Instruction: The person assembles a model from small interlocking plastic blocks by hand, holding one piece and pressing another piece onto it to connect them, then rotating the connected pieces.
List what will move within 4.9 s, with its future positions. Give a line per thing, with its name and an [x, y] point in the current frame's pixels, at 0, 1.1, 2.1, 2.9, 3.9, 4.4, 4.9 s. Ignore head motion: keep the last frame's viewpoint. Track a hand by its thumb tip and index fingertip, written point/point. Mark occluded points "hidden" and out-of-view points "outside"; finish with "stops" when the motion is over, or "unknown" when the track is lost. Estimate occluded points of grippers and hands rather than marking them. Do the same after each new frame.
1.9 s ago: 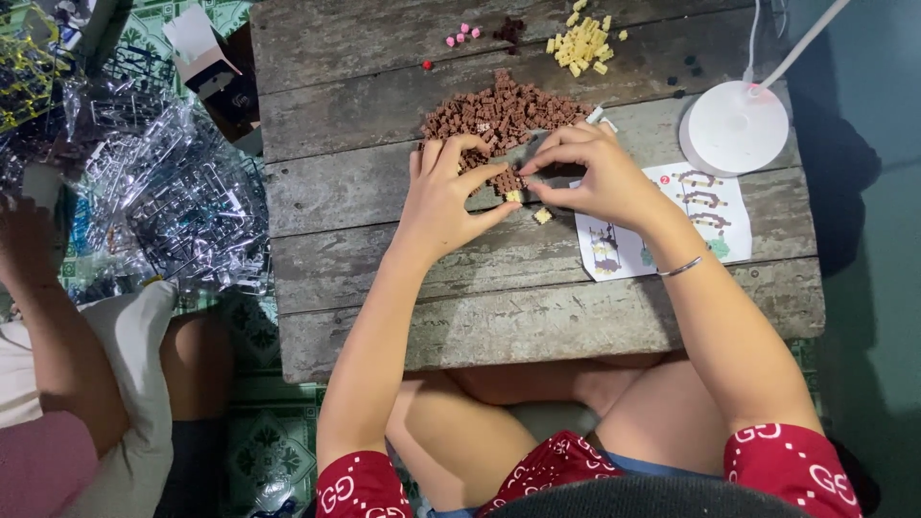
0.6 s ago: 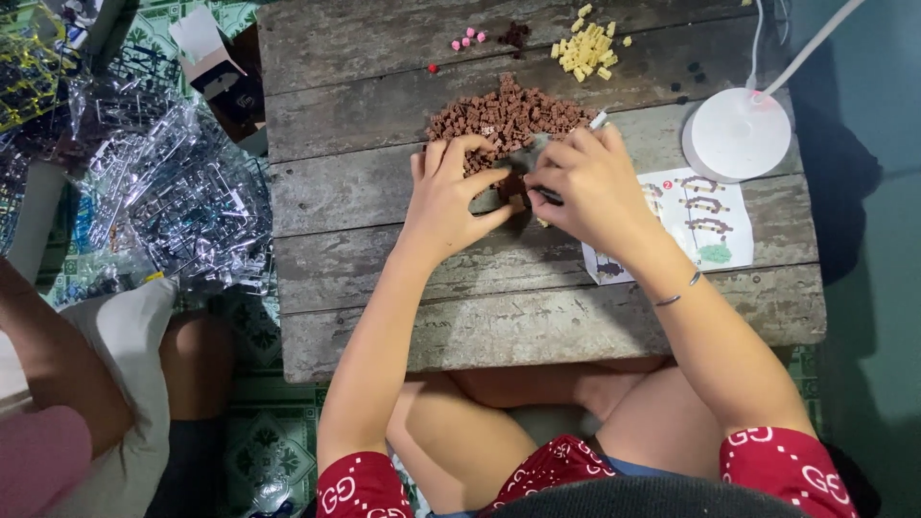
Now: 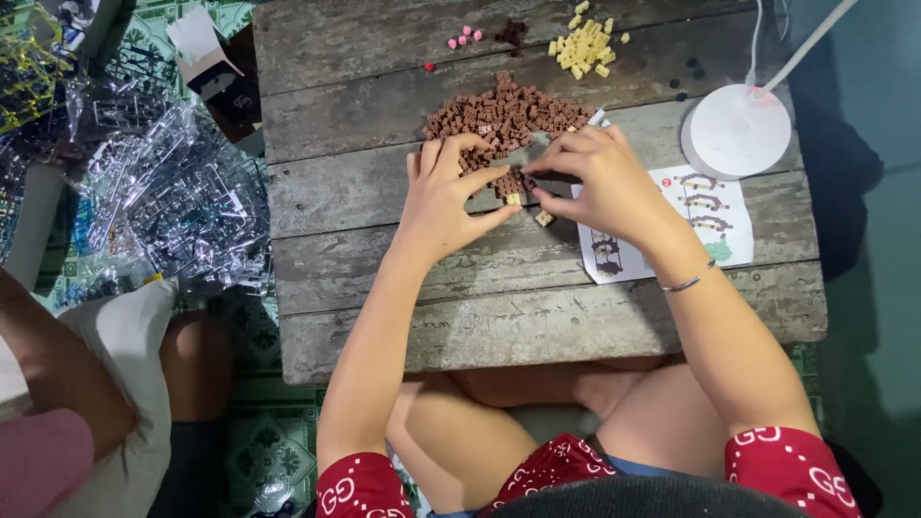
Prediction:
brown block assembly with a yellow end: [508, 187] [508, 186] [508, 185] [508, 184] [509, 185] [505, 187] [489, 189]
left hand: [513, 205]/[505, 174] [512, 205]/[505, 172] [513, 205]/[505, 172] [513, 205]/[505, 171] [512, 204]/[504, 172] [513, 205]/[501, 175] [503, 219]/[492, 153]
right hand: [535, 193]/[536, 173] [529, 191]/[532, 175] [532, 190]/[534, 175] [532, 188]/[534, 175] [530, 187]/[534, 170] [528, 184]/[531, 175] [501, 202]/[499, 189]

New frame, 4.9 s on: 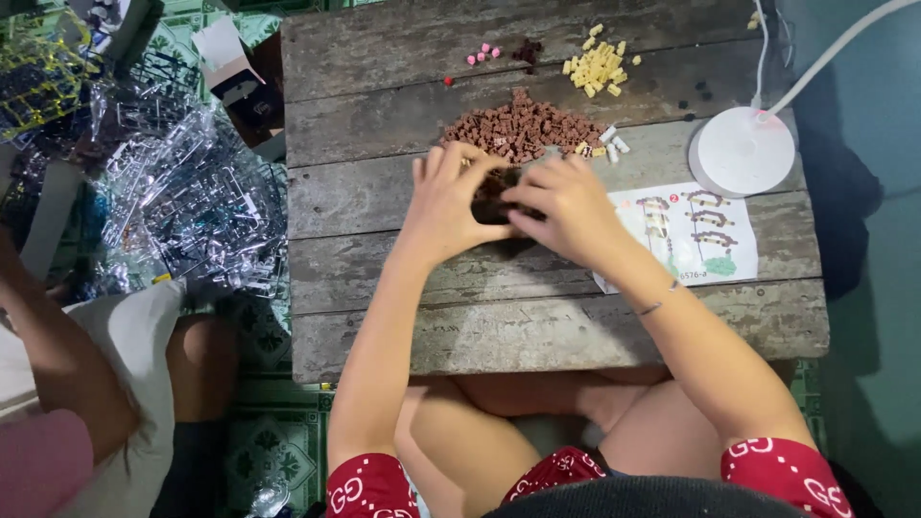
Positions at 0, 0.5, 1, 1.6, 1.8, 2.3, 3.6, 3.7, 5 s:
brown block assembly with a yellow end: [501, 199] [522, 193] [516, 202] [513, 200] [513, 199] [513, 198] [511, 202] [512, 202] [522, 205]
left hand: [513, 228]/[505, 164] [525, 222]/[518, 180] [515, 217]/[519, 187] [521, 212]/[510, 185] [522, 214]/[510, 186] [522, 214]/[511, 187] [522, 217]/[508, 191] [518, 219]/[510, 193] [520, 223]/[516, 192]
right hand: [512, 211]/[510, 199] [558, 173]/[556, 161] [559, 191]/[552, 184] [543, 200]/[541, 193] [537, 205]/[536, 197] [537, 204]/[537, 199] [530, 206]/[533, 200] [534, 205]/[534, 199] [541, 197]/[542, 187]

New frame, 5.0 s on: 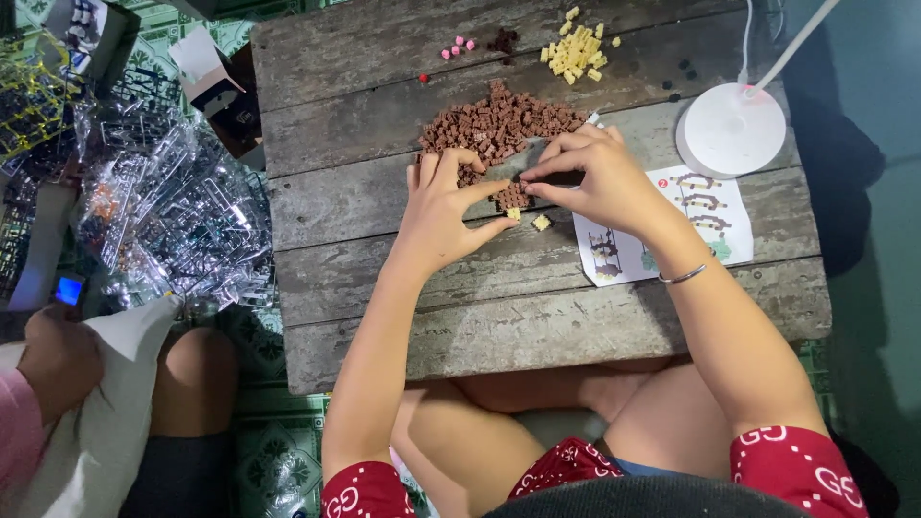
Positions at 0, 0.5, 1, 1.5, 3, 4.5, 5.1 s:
left hand: [510, 219]/[504, 187] [512, 219]/[505, 187] [512, 218]/[505, 187] [512, 217]/[506, 188] [504, 201]/[500, 180] [499, 198]/[496, 181] [495, 200]/[494, 183]

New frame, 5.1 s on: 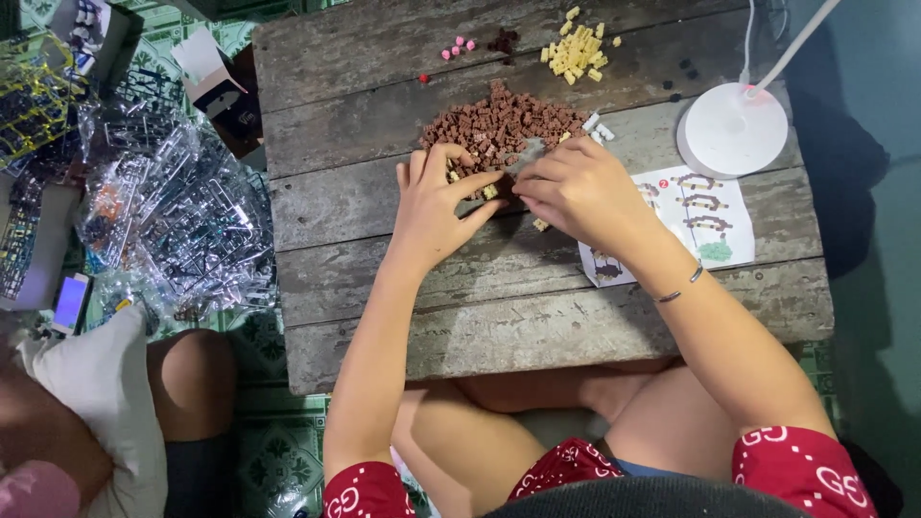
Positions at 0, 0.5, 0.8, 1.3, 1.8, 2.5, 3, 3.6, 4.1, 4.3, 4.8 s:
left hand: [496, 199]/[495, 181] [498, 199]/[495, 182] [499, 198]/[495, 180] [517, 218]/[487, 194] [504, 224]/[499, 182] [505, 217]/[501, 176] [512, 222]/[512, 175] stops
right hand: [525, 192]/[526, 190] [524, 196]/[523, 194] [527, 199]/[524, 198] [591, 126]/[574, 117] [576, 121]/[561, 114] [570, 123]/[559, 115] [565, 128]/[555, 118] [566, 128]/[555, 121] [563, 131]/[552, 122] stops

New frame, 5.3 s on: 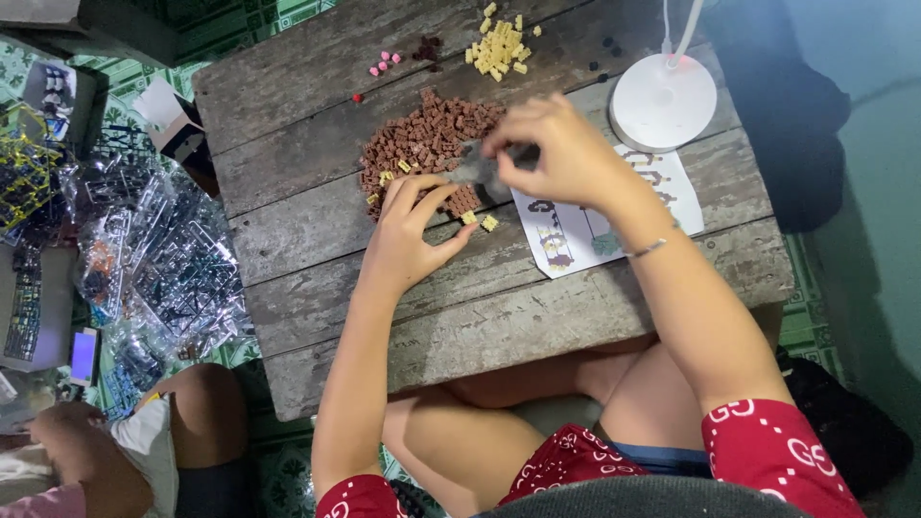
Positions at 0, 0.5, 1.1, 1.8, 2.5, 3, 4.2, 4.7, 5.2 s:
brown block assembly with a yellow end: [462, 203] [460, 212] [439, 194] [436, 189] [438, 189] [438, 189] hidden hidden [438, 187]
small square yellow block: [489, 223] [492, 226] [475, 191] [462, 187] [461, 185] [462, 185] hidden hidden [461, 183]
left hand: [470, 225]/[457, 186] [473, 228]/[452, 198] [454, 198]/[427, 187] [448, 203]/[441, 165] stops
right hand: [502, 162]/[490, 157] [505, 236]/[493, 213] [484, 206]/[478, 188] [473, 196]/[470, 176] stops

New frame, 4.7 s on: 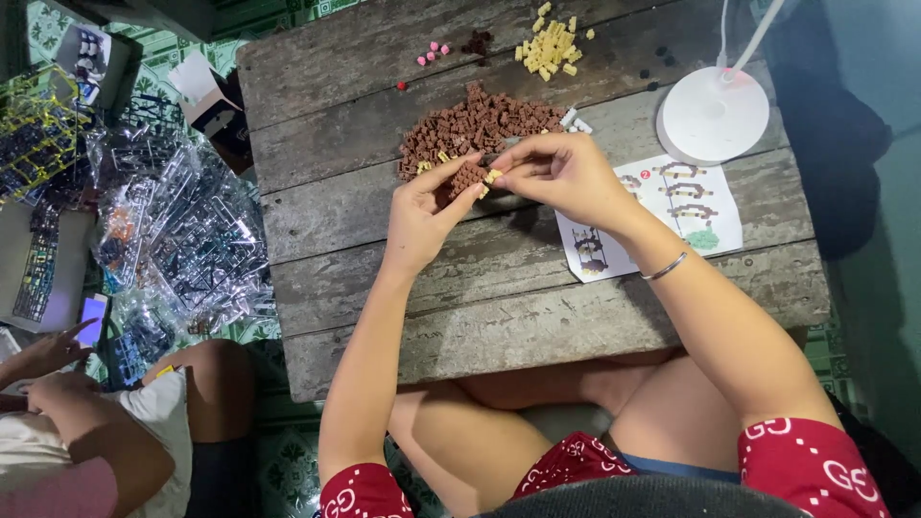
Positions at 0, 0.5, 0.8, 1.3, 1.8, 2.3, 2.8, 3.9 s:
brown block assembly with a yellow end: hidden [469, 178] [469, 178] [469, 178] [470, 182] [467, 186] [489, 213] [493, 213]

